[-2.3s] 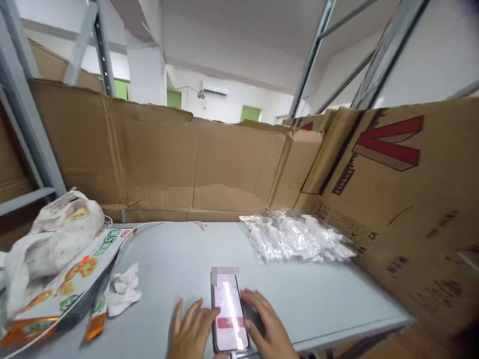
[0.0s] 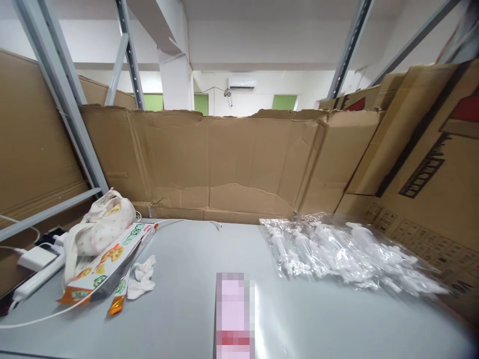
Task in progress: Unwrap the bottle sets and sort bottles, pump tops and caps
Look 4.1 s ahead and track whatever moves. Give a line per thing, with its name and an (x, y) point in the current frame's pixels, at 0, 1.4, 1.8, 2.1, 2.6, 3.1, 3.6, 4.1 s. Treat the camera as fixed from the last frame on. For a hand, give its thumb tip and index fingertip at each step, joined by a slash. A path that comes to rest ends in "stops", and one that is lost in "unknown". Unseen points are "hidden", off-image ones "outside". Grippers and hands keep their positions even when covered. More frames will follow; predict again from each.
clear plastic bag: (283, 249) (283, 249) (283, 249) (283, 249) (272, 246) (262, 251) (262, 253) (260, 259)
clear ribbed bottle: hidden hidden hidden hidden (273, 251) (263, 255) (263, 257) (261, 262)
white pump top: hidden hidden hidden hidden (268, 237) (251, 241) (251, 244) (246, 253)
white charging cable: (183, 220) (183, 220) (183, 220) (183, 220) (183, 220) (180, 222) (163, 222) (173, 218)

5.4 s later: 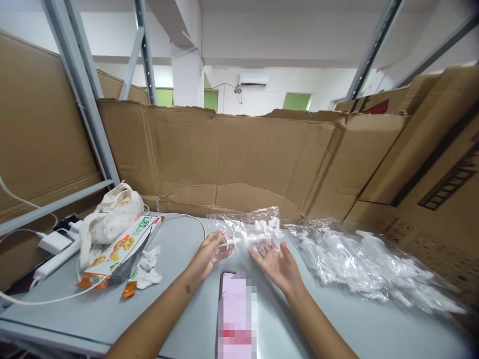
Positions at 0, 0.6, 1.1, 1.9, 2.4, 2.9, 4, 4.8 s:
clear plastic bag: (245, 228) (251, 238) (249, 243) (254, 238) (250, 238) (242, 251) (229, 257) (255, 239)
clear ribbed bottle: (257, 238) (259, 244) (258, 247) (261, 243) (254, 249) (248, 259) (235, 266) (247, 250)
white pump top: (236, 240) (240, 246) (244, 252) (242, 246) (237, 248) (229, 261) (210, 268) (216, 254)
bunch of small white nozzle caps: (266, 224) hidden hidden (274, 234) (269, 235) (264, 245) (249, 249) (274, 242)
left hand: (224, 236)/(223, 235) (230, 245)/(222, 232) (223, 239)/(222, 230) (230, 254)/(234, 253) (222, 244)/(224, 237) (226, 266)/(235, 247) (185, 275)/(193, 259) (193, 259)/(195, 256)
right hand: (281, 240)/(271, 238) (265, 243)/(267, 246) (266, 242)/(267, 247) (270, 240)/(270, 243) (261, 244)/(261, 248) (252, 254)/(251, 257) (239, 263)/(238, 265) (266, 246)/(265, 244)

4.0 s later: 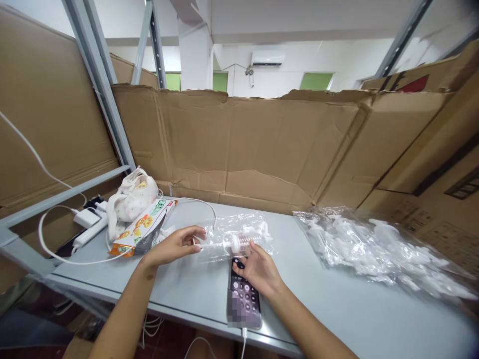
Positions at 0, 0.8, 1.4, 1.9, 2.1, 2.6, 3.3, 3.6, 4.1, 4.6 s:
clear plastic bag: (239, 234) (265, 220) (271, 218) (276, 215) (277, 212) (276, 213) (272, 217) (270, 218) (283, 217) (283, 204)
clear ribbed bottle: (245, 242) (257, 230) (247, 223) (253, 207) (234, 198) (225, 194) (235, 211) (228, 208) stops
white pump top: (223, 243) (228, 232) (221, 225) (228, 209) (209, 206) (216, 208) (228, 220) (220, 217) (217, 223) (217, 223)
bunch of small white nozzle caps: (258, 229) (284, 224) (287, 225) (288, 224) (290, 226) (290, 227) (280, 228) (278, 228) (287, 223) (283, 216)
small white nozzle cap: hidden hidden (267, 221) (273, 206) (253, 193) (229, 186) (234, 198) (235, 203) stops
left hand: (200, 248)/(206, 235) (206, 236)/(208, 233) (201, 227)/(203, 225) (203, 214)/(203, 212) (191, 216)/(189, 214) (209, 225)/(208, 223) (218, 237)/(220, 237) (207, 235)/(210, 232) (243, 225)/(239, 214) (245, 228)/(241, 228)
right hand: (249, 241)/(247, 242) (275, 227)/(274, 225) (288, 223)/(286, 220) (296, 222)/(292, 218) (300, 221)/(296, 218) (298, 221)/(292, 218) (288, 226)/(285, 221) (287, 226)/(283, 220) (292, 225)/(288, 217) (284, 226)/(282, 212)

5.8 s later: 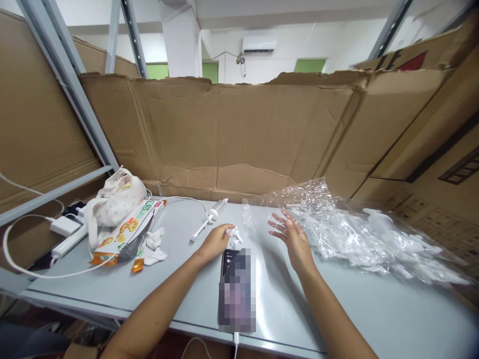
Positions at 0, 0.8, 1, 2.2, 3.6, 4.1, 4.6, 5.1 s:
clear plastic bag: (288, 204) (283, 211) (270, 212) (254, 197) (231, 223) (210, 220) (204, 222) (204, 222)
clear ribbed bottle: (219, 208) (219, 208) (219, 208) (219, 208) (203, 206) (170, 198) (235, 201) (264, 213)
white pump top: (206, 223) (206, 223) (206, 223) (206, 223) (197, 215) (210, 219) (226, 225) (264, 241)
small white nozzle cap: (225, 200) (225, 200) (225, 200) (225, 200) (206, 201) (172, 192) (241, 186) (237, 204)
left hand: (229, 235)/(237, 228) (234, 236)/(238, 229) (232, 225)/(234, 216) (236, 230)/(236, 217) (194, 224)/(203, 212) (173, 217)/(177, 205) (226, 227)/(225, 207) (231, 231)/(233, 214)
right hand: (288, 219)/(283, 210) (291, 219)/(281, 211) (283, 222)/(270, 215) (264, 231)/(254, 226) (252, 233)/(247, 226) (218, 238)/(216, 225) (230, 221)/(229, 208) (272, 216)/(265, 208)

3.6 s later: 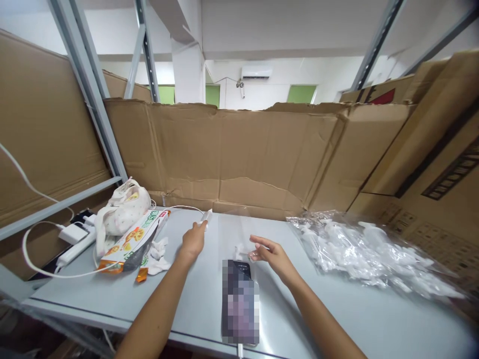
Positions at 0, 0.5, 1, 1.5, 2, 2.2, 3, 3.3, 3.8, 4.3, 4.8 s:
clear plastic bag: (236, 231) (216, 229) stops
clear ribbed bottle: (207, 216) (176, 208) (238, 212) (265, 224) (246, 238) (254, 239) (260, 242) (257, 240) (257, 242) (260, 239) (259, 239)
white pump top: (201, 225) (214, 229) (230, 234) (266, 250) (269, 223) (275, 236) (283, 240) (278, 238) (275, 239) (279, 234) (280, 234)
small white nozzle cap: (210, 211) (178, 202) (244, 197) (240, 215) (236, 235) (234, 244) (241, 244) stops
left hand: (198, 234)/(207, 222) (178, 226)/(182, 215) (230, 236)/(229, 218) (234, 240)/(236, 224) (242, 248)/(243, 235) (244, 248)/(243, 236) (239, 240)/(241, 260) (243, 248)/(241, 241) (240, 246)/(237, 252) (242, 248)/(240, 242) (242, 245)/(242, 246)
right hand: (255, 243)/(249, 237) (222, 248)/(219, 235) (234, 230)/(233, 218) (272, 226)/(266, 219) (265, 240)/(248, 240) (257, 244)/(247, 239) (257, 246)/(254, 239) (257, 241)/(253, 236) (256, 239)/(254, 244) (261, 237)/(255, 238) (261, 237)/(257, 237)

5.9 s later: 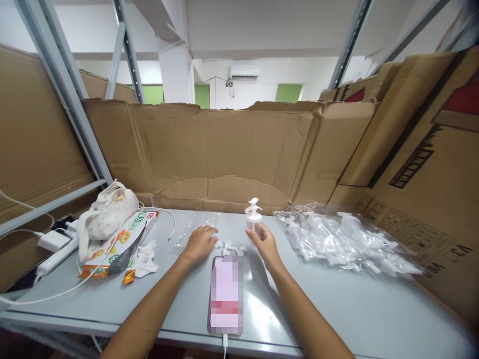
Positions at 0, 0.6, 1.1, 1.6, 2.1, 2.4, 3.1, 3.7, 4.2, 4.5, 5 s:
clear ribbed bottle: (254, 227) (237, 246) (233, 246) (230, 248) (235, 241) (243, 231) (257, 228) (241, 211) (236, 207) stops
white pump top: (254, 209) (226, 229) (219, 232) (215, 236) (195, 222) (207, 213) (221, 211) (223, 207) stops
left hand: (215, 238)/(218, 234) (224, 243)/(229, 226) (226, 237)/(228, 231) (206, 224)/(216, 224) (176, 206)/(184, 210) (193, 202)/(197, 205) (224, 216)/(224, 212) (223, 217)/(224, 212) (222, 217)/(224, 210) (217, 230)/(220, 225) (210, 232)/(216, 234)
right hand: (249, 230)/(250, 227) (237, 241)/(233, 244) (227, 248)/(226, 245) (226, 252)/(229, 249) (232, 246)/(237, 241) (246, 239)/(254, 231) (256, 230)/(265, 217) (240, 217)/(245, 208) (241, 215)/(246, 204) (273, 214)/(275, 211) (310, 237)/(328, 229)

